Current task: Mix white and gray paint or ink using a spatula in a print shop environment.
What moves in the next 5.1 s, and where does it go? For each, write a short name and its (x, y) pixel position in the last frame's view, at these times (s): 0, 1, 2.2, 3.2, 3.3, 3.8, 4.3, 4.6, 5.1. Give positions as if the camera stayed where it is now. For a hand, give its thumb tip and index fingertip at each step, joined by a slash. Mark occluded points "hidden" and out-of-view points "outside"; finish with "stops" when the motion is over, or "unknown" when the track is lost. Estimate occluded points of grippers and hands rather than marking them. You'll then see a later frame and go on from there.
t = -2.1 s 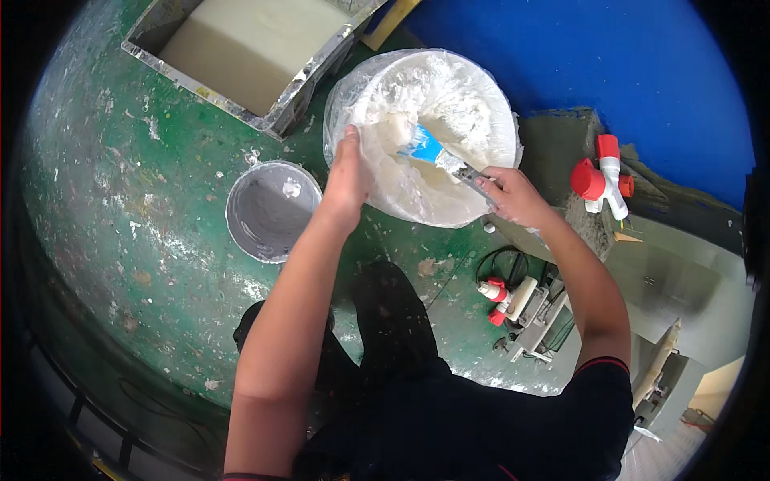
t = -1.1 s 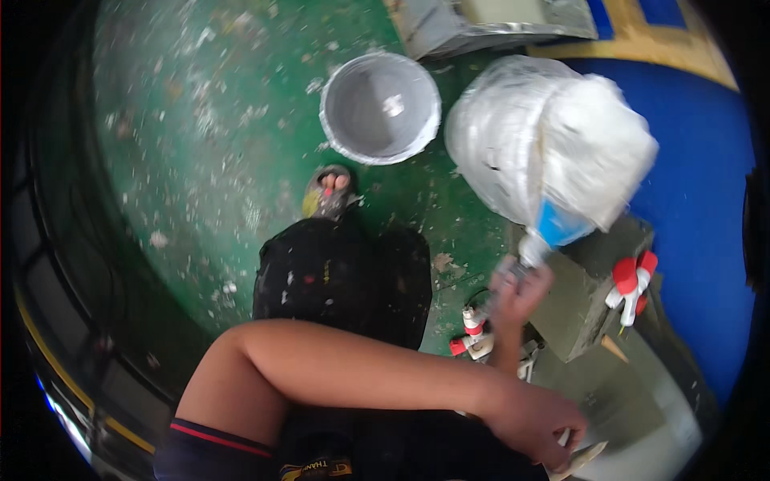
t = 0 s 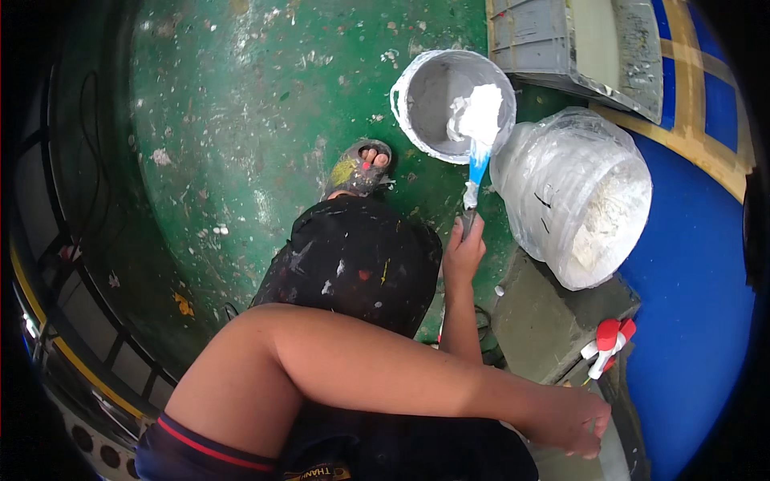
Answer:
long spatula with blue blade and gray handle: (470, 196) (611, 297) (565, 220) (587, 241) (587, 250) (578, 296) (588, 323) (642, 349) (478, 198)
left hand: (588, 452)/(585, 439) (631, 161)/(624, 163) (577, 155)/(563, 156) (578, 132)/(560, 133) (600, 137)/(584, 133) (569, 409)/(586, 398) (527, 455)/(543, 444) (521, 476)/(538, 465) (568, 466)/(580, 446)
right hand: (458, 219)/(471, 210) (618, 315)/(616, 315) (568, 222)/(563, 235) (590, 246)/(576, 250) (588, 258)/(575, 261) (570, 312)/(564, 305) (581, 344)/(566, 329) (620, 378)/(622, 336) (467, 216)/(474, 215)

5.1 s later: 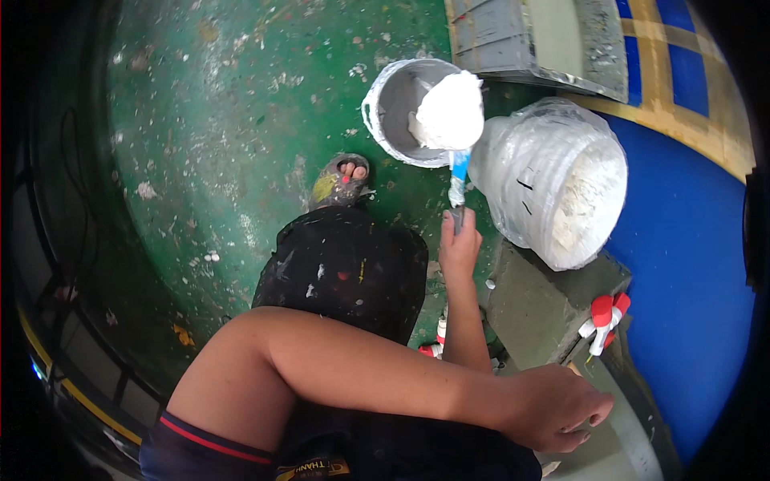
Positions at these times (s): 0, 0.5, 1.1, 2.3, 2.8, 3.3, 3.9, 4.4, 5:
long spatula with blue blade and gray handle: (457, 198) (455, 189) (604, 288) (606, 215) (614, 218) (599, 209) (603, 217) (609, 230) (577, 213)
left hand: (579, 437)/(587, 417) (597, 404)/(602, 381) (589, 404)/(600, 390) (559, 130)/(543, 137) (580, 145)/(558, 137) (583, 151)/(559, 139) stops
right hand: (449, 216)/(456, 215) (442, 202)/(450, 204) (591, 302)/(591, 293) (639, 263)/(643, 259) (662, 280)/(666, 266) (639, 259)/(637, 251) (650, 275)/(648, 267) (653, 286)/(650, 279) (607, 259)/(602, 255)

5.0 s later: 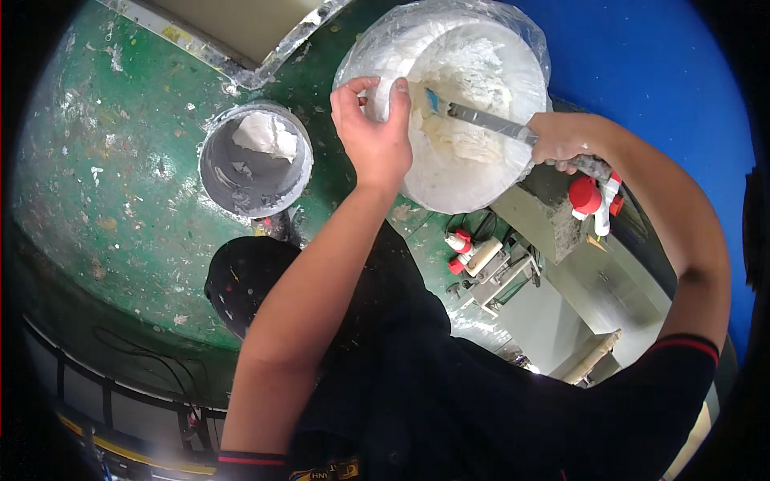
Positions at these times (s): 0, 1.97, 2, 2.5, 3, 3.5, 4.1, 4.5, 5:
long spatula with blue blade and gray handle: (481, 119) (437, 225) (433, 248) (358, 234) (489, 253) (503, 178) (503, 108) (491, 108) (454, 113)
left hand: (403, 87)/(374, 86) (479, 300)/(482, 275) (487, 319)/(491, 300) (489, 388)/(488, 380) (445, 405)/(444, 390) (397, 87)/(368, 72) (400, 85)/(375, 76) stops
right hand: (547, 159)/(542, 152) (421, 293)/(426, 285) (417, 293)/(421, 285) (370, 275)/(380, 269) (471, 279)/(486, 265) (538, 233)/(542, 204) (530, 133)/(530, 115) (512, 125)/(513, 118) (459, 118)/(481, 130)

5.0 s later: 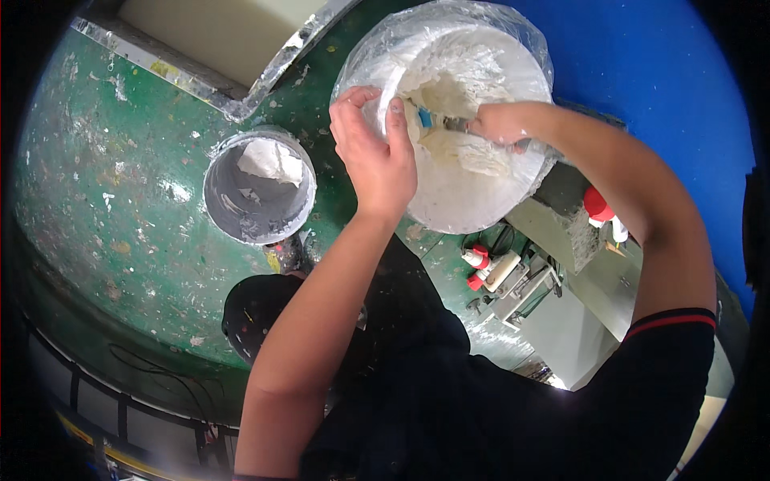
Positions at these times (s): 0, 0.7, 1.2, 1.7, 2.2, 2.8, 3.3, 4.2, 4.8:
long spatula with blue blade and gray handle: (462, 125) (458, 146) (479, 182) (492, 238) (415, 252) (365, 246) (350, 234) (385, 263) (541, 201)
left hand: (395, 103)/(373, 94) (390, 102)/(373, 93) (350, 117)/(344, 97) (442, 293)/(442, 271) (497, 440)/(503, 429) (510, 416)/(510, 400) (507, 403)/(507, 385) (507, 416)/(509, 395) (490, 375)/(493, 375)
right hand: (467, 130)/(491, 141) (451, 156)/(467, 171) (475, 203)/(484, 213) (481, 287)/(483, 285) (397, 286)/(404, 271) (361, 276)/(373, 264) (359, 265)/(371, 259) (385, 299)/(384, 284) (564, 273)/(554, 259)

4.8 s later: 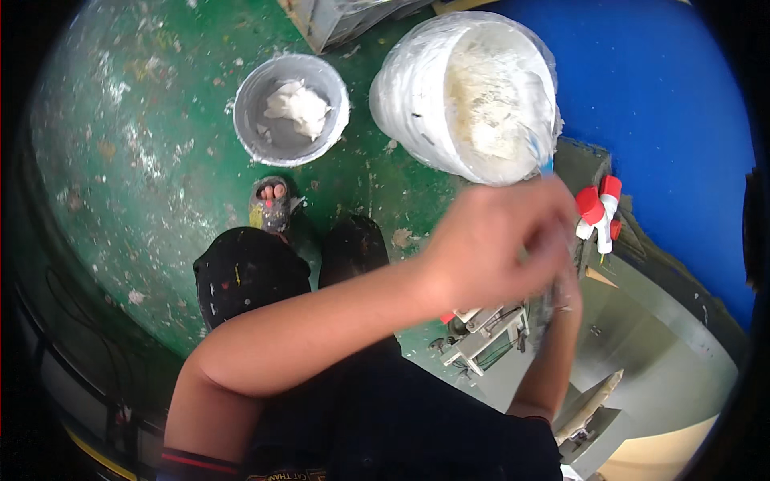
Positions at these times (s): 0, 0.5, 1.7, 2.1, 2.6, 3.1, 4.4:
long spatula with blue blade and gray handle: (547, 172) (538, 108) (489, 129) (510, 153) (538, 214) (381, 194) (382, 164)
left hand: (554, 233)/(559, 223) (446, 57)/(424, 61) (442, 56)/(429, 57) (441, 48)/(429, 49) (561, 345)/(579, 318) (534, 385)/(538, 362) (214, 149)/(246, 148)
right hand: (570, 238)/(557, 233) (559, 124)/(559, 115) (500, 136)/(501, 152) (523, 170)/(521, 187) (500, 243)/(512, 229) (370, 219)/(379, 217) (368, 187)/(379, 181)

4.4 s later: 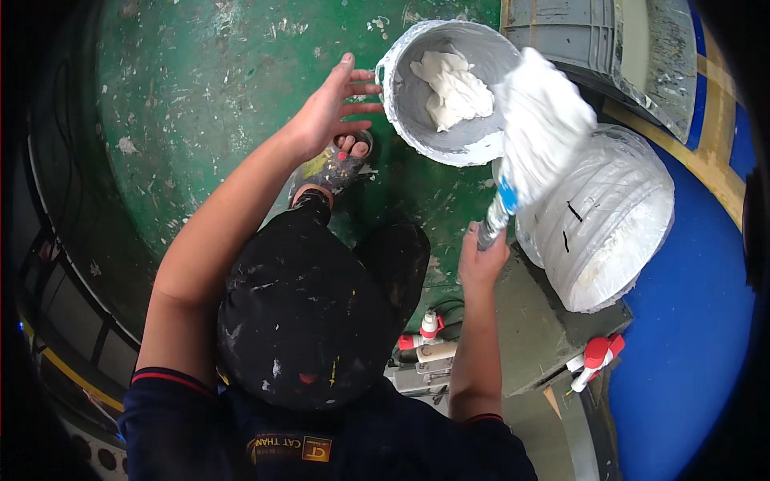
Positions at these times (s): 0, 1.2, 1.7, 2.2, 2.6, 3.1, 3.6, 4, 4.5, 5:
long spatula with blue blade and gray handle: (497, 214) (492, 199) (479, 191) (488, 209) (479, 237) (615, 364) (624, 264) (613, 248) (566, 229) (587, 235)
left hand: (350, 55)/(376, 80) (267, 137)/(264, 140) (266, 134)/(263, 136) (270, 108)/(276, 109) (275, 91)/(284, 90) (632, 126)/(607, 116) (630, 183)/(602, 158) (629, 187)/(610, 162) (623, 192)/(615, 168) (629, 182)/(610, 162)
right hand: (469, 224)/(480, 225) (469, 213)/(478, 214) (458, 211)/(466, 210) (475, 251)/(464, 223) (492, 280)/(435, 266) (594, 393)/(619, 375) (620, 261)/(616, 260) (607, 240)/(601, 239) (569, 232)/(565, 250) (593, 228)/(577, 243)

